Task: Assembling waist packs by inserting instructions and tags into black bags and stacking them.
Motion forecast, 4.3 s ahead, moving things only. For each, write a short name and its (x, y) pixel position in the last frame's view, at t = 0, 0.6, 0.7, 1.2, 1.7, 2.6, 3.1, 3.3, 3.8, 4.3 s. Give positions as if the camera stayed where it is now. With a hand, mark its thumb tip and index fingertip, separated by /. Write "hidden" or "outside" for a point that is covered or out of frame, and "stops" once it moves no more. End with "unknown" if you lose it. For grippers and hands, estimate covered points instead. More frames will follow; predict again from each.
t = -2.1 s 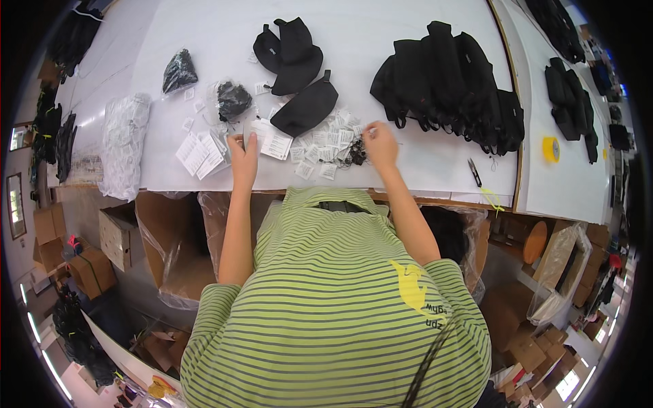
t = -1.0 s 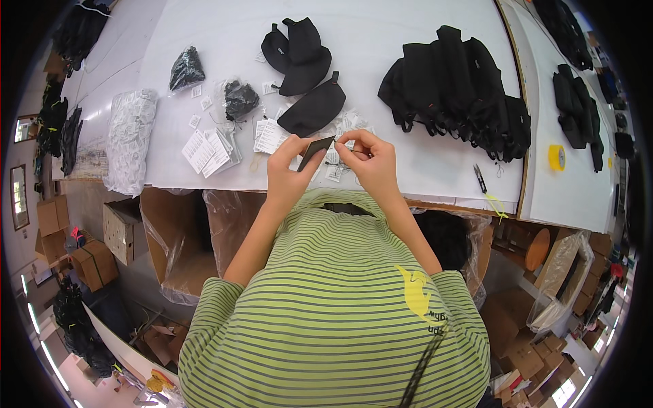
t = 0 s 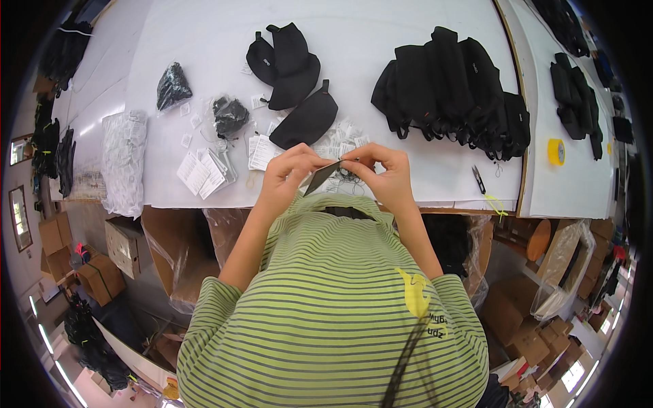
black waist pack: (306, 119) (317, 125) (317, 127) (321, 147) (302, 169) (310, 196) (310, 196) (317, 186) (342, 196) (349, 231)
folded black hang tag: (322, 176) (352, 122) (348, 132) (365, 147) (355, 151) (331, 159) hidden hidden hidden hidden
black tag string: (340, 162) (345, 140) (351, 138) (341, 165) (339, 169) (335, 180) hidden hidden hidden hidden
left hand: (321, 168)/(326, 160) (333, 99)/(326, 99) (333, 96)/(318, 93) (330, 168)/(328, 158) (294, 183)/(292, 178) (329, 182)/(326, 181) (346, 195)/(344, 191) (376, 220)/(374, 215) (348, 191)/(357, 173) (333, 229)/(338, 221)
right hand: (345, 167)/(347, 160) (347, 140)/(349, 143) (354, 138)/(355, 140) (349, 163)/(351, 163) (310, 187)/(312, 180) (340, 165)/(344, 174) (345, 161)/(350, 165) (320, 188)/(340, 169) (346, 188)/(358, 175) (361, 212)/(369, 213)

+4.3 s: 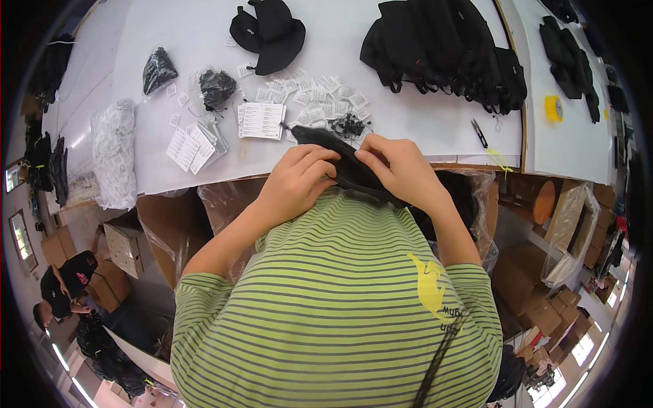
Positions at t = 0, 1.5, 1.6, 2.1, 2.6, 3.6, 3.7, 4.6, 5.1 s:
black waist pack: (347, 166) (326, 167) (328, 167) (337, 169) (345, 170) (352, 147) (351, 144) (323, 93) (304, 93)
folded black hang tag: hidden (382, 166) (383, 166) (455, 125) (406, 104) hidden hidden hidden hidden
black tag string: hidden (378, 153) (382, 156) (414, 140) hidden hidden hidden hidden hidden
left hand: (331, 181)/(335, 170) (305, 171)/(297, 160) (306, 171)/(299, 161) (312, 180)/(309, 168) (320, 184)/(317, 174) (346, 120)/(346, 111) (343, 104)/(341, 95) (317, 102)/(301, 73) (308, 96)/(304, 83)
right hand: (360, 157)/(369, 159) (397, 180)/(391, 161) (400, 182)/(395, 163) (461, 123)/(449, 117) (419, 91)/(402, 104) (372, 164)/(386, 160) (372, 166)/(387, 162) (353, 136)/(354, 120) (394, 114)/(374, 117)

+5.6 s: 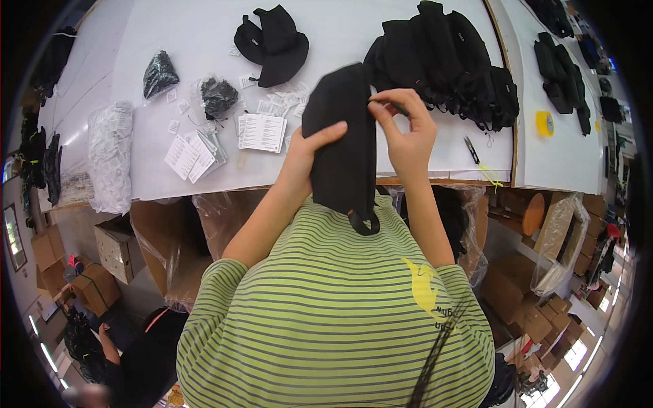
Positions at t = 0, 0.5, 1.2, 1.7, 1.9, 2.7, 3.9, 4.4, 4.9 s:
black waist pack: (342, 143) (325, 109) (333, 149) (329, 106) (324, 106) (320, 102) (317, 100) (323, 93) (325, 98)
left hand: (339, 124)/(343, 116) (294, 93)/(307, 91) (291, 112)/(299, 116) (353, 164)/(347, 158) (346, 152)/(339, 148) (329, 141)/(326, 140) (284, 107)/(279, 108) (311, 124)/(306, 124) (331, 141)/(329, 141)
right hand: (371, 108)/(375, 101) (355, 165)/(352, 125) (371, 137)/(368, 136) (367, 114)/(355, 125) (362, 114)/(350, 121) (354, 110)/(345, 115) (353, 106)/(347, 107) stops

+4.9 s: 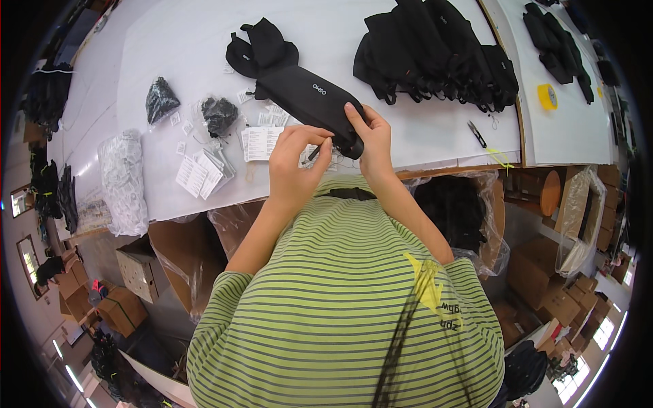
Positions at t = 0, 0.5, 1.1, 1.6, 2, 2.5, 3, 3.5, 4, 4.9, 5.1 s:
black waist pack: (312, 102) (311, 102) (330, 133) (510, 59) (500, 69) (506, 74) stops
folded black hang tag: hidden hidden hidden hidden hidden (254, 141) (251, 140) (242, 136) (274, 161) (287, 184) (282, 180)
black tag string: hidden hidden hidden hidden hidden (370, 146) (426, 140) (401, 120) (304, 165) (301, 162) (286, 157)
left hand: (327, 143)/(324, 143) (335, 148)/(332, 147) (283, 115)/(278, 93) (279, 128)/(283, 125) (288, 146)/(287, 142) (259, 145)/(240, 138) (252, 144)/(240, 140) (237, 137)/(230, 133) (287, 169)/(275, 146) (282, 168)/(292, 167) (280, 154)/(286, 157)
right hand: (349, 105)/(343, 106) (350, 104)/(344, 105) (370, 126)/(363, 114) (519, 80)/(525, 70) (487, 83)/(490, 70) (372, 149)/(376, 147) (424, 132)/(427, 133) (406, 119)/(405, 113) (313, 157)/(309, 160) (300, 166)/(304, 160) (290, 160)/(293, 155)

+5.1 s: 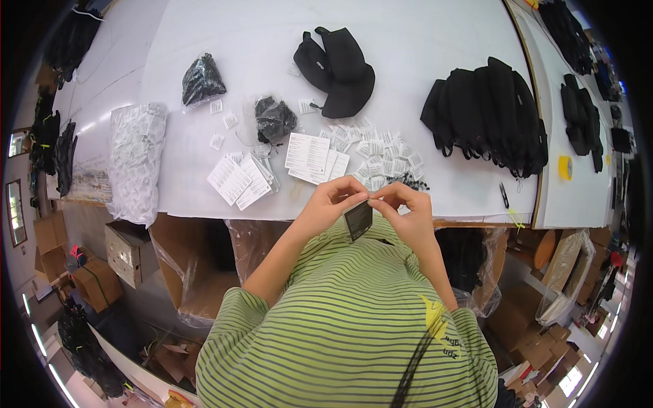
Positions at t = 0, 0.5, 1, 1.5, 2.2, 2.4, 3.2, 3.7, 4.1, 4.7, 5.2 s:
black waist pack: (311, 62) (310, 63) (338, 65) (347, 120) (355, 183) (357, 184) (354, 204) stops
folded black hang tag: (358, 219) (372, 142) (381, 153) (402, 191) (378, 210) (371, 216) (373, 209) (382, 204) (376, 203) (362, 200) (367, 206)
black tag string: (368, 198) hidden hidden hidden hidden hidden (373, 220) (372, 233) (371, 238) (369, 241) (365, 247)
left hand: (363, 194)/(365, 197) (336, 83)/(308, 87) (345, 92)/(339, 84) (357, 165)/(373, 159) (356, 212)/(355, 204) (355, 205)/(354, 200) (365, 225)/(363, 219) (366, 233)/(365, 231) (363, 239)/(364, 237) (364, 241)/(362, 241) (363, 247)/(360, 247)
right hand: (372, 203)/(376, 198) (382, 147)/(382, 152) (393, 158)/(393, 161) (413, 199)/(411, 199) (367, 213)/(369, 208) (377, 213)/(377, 207) (386, 221)/(381, 219) (379, 237)/(380, 236) (377, 242)/(380, 242) (374, 246)/(377, 246) (371, 250)/(368, 249)

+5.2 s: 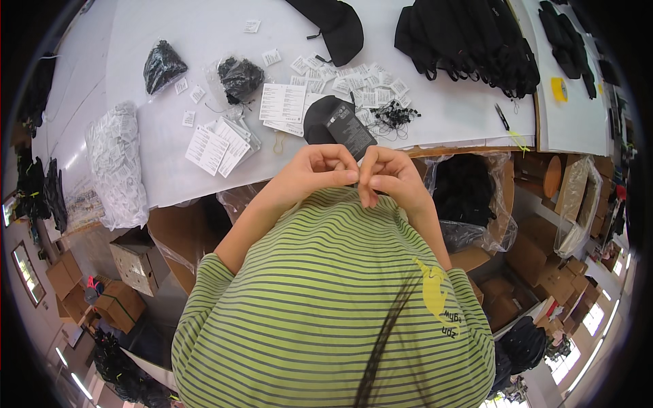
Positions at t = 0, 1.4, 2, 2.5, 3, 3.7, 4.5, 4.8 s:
black waist pack: (319, 122) (361, 187) (367, 182) (351, 172) (353, 169) (345, 168) (348, 164) (352, 171)
folded black hang tag: (350, 131) (386, 165) (413, 233) (375, 192) (380, 196) (447, 122) (448, 93) (417, 88)
black tag string: (358, 177) (418, 198) (484, 231) hidden hidden (412, 156) hidden hidden
left hand: (356, 177)/(353, 179) (361, 172)/(372, 166) (331, 194)/(335, 177) (333, 197)/(334, 182) (331, 186)/(323, 176) (318, 178)/(309, 166) (322, 177)/(313, 166) (325, 182)/(319, 170)
right hand: (366, 179)/(363, 179) (440, 198)/(430, 177) (515, 245)/(518, 238) (437, 219)/(433, 169) (374, 207)/(385, 169) (457, 138)/(435, 118) (448, 99)/(430, 95) (425, 85)/(414, 105)

